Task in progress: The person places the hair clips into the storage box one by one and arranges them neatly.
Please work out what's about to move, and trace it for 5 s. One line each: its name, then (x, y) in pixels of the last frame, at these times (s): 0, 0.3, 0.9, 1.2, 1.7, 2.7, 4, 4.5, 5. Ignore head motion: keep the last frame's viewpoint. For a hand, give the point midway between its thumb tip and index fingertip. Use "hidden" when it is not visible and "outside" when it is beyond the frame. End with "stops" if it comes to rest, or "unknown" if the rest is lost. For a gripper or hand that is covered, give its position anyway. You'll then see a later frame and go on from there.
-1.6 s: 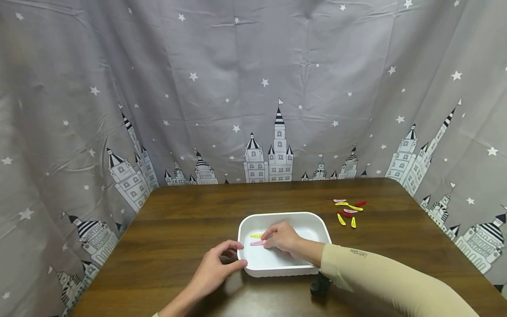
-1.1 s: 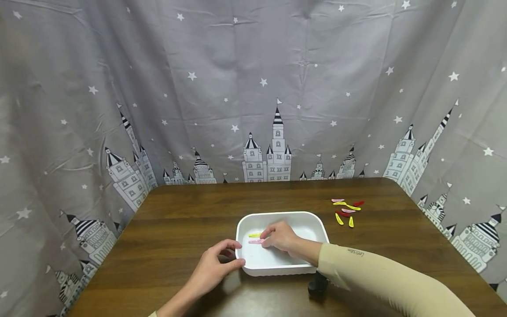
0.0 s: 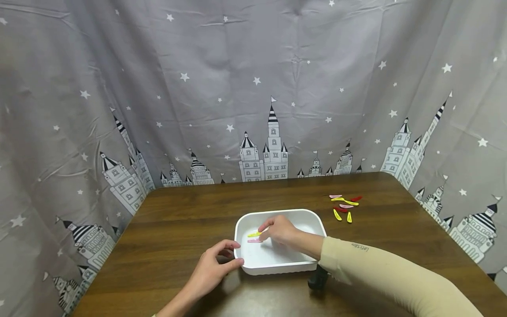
right hand: (250, 236) (253, 231) (268, 222) (282, 215) (305, 207) (335, 206) (342, 216) (338, 220) (338, 221)

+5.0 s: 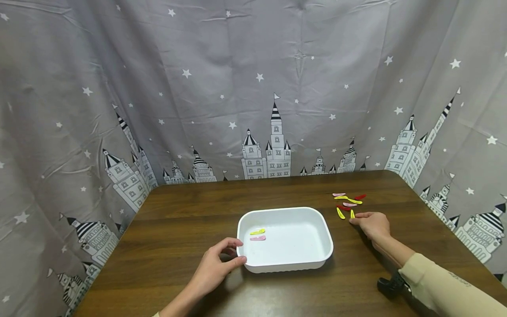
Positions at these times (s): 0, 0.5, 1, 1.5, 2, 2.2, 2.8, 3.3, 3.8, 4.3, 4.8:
yellow hair clip: (353, 216) (352, 216) (352, 217) (353, 218) (356, 218) (356, 218) (355, 217) (355, 215) (349, 207) (344, 200) (335, 197)
right hand: (342, 220) (344, 220) (345, 221) (347, 221) (349, 221) (350, 221) (350, 221) (350, 219) (344, 210) (337, 203) (330, 199)

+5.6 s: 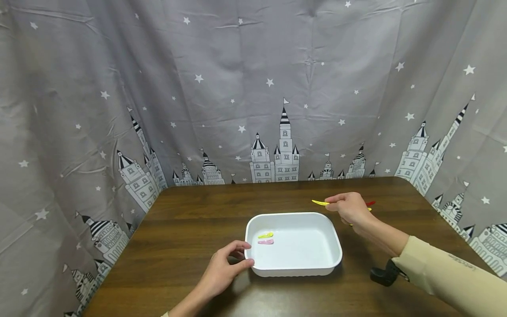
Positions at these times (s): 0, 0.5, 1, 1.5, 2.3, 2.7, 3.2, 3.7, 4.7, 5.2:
yellow hair clip: (321, 203) (306, 208) (293, 213) (283, 221) (271, 229) (268, 234) (267, 242) (266, 247) stops
right hand: (316, 204) (302, 208) (289, 213) (279, 221) (266, 230) (264, 235) (262, 242) (261, 246) stops

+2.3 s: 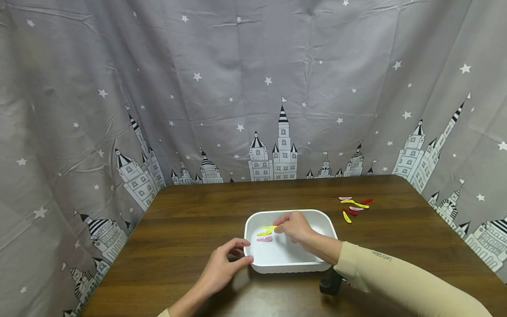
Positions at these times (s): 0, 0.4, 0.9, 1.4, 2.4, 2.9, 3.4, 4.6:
yellow hair clip: (269, 227) (267, 232) (266, 240) (265, 245) stops
right hand: (265, 228) (262, 233) (260, 240) (260, 244) (261, 246) (261, 244) (265, 235) (304, 204)

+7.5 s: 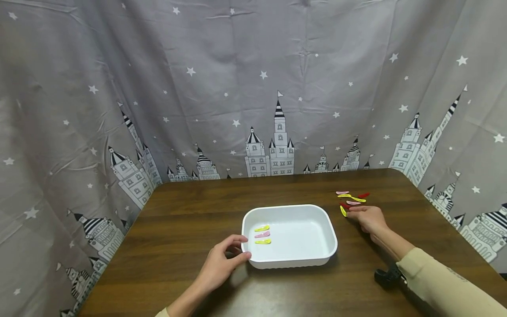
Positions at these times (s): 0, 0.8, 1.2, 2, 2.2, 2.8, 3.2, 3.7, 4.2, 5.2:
yellow hair clip: (343, 211) (344, 211) (344, 211) (343, 212) (343, 212) (343, 213) (343, 213) (344, 212) (344, 211) (340, 199)

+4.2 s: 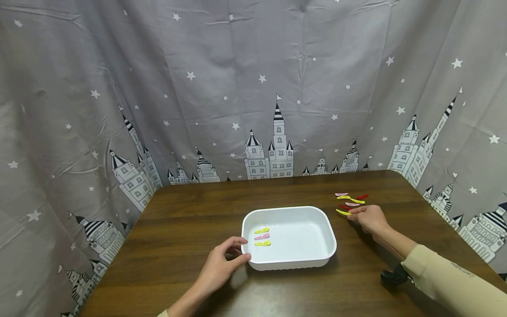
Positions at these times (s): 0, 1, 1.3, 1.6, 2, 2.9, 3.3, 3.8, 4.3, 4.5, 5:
yellow hair clip: (343, 212) (339, 200) (332, 198) (320, 198) (307, 202) (279, 217) (273, 225) (267, 237) (264, 245) stops
right hand: (338, 215) (333, 204) (326, 200) (316, 200) (303, 203) (276, 217) (269, 226) (263, 237) (260, 244) (259, 246) (260, 248)

